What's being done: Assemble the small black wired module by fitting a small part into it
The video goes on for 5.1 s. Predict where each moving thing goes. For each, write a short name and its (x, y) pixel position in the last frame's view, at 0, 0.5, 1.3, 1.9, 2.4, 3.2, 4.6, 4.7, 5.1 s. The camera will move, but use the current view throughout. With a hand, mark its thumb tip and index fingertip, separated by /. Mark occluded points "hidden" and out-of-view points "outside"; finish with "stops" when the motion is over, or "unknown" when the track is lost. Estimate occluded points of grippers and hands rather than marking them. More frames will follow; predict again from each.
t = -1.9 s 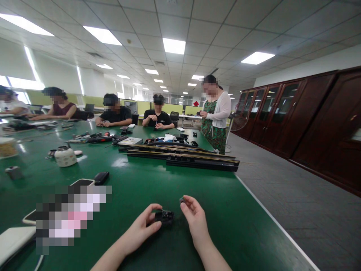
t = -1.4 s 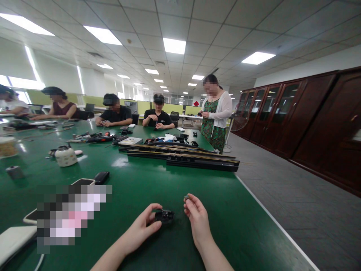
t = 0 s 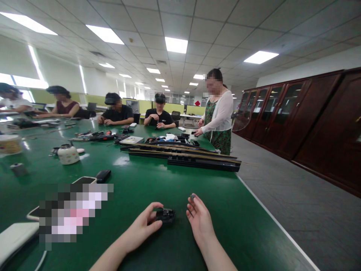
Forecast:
small gray part: (192, 196) (185, 198) (165, 215) stops
right hand: (195, 198)/(194, 195) (187, 200)/(187, 196) (169, 225)/(164, 218) (170, 220)/(170, 207) stops

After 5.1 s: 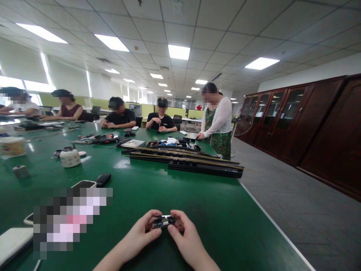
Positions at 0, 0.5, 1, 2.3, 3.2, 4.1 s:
small gray part: (165, 223) (165, 222) (165, 223) (176, 214) (186, 205) (191, 203)
right hand: (170, 227)/(170, 214) (171, 226)/(170, 213) (169, 233)/(167, 218) (175, 218)/(176, 211) (187, 208)/(188, 202) (193, 206)/(192, 201)

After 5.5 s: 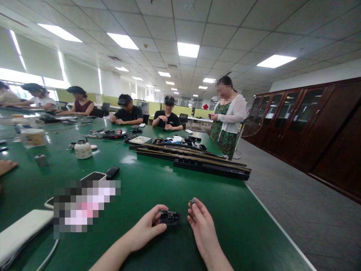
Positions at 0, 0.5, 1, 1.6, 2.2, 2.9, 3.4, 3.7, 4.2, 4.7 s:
small gray part: (193, 201) (177, 213) (171, 221) stops
right hand: (194, 204)/(194, 200) (178, 220)/(177, 211) (173, 230)/(169, 219) (174, 227)/(174, 210) stops

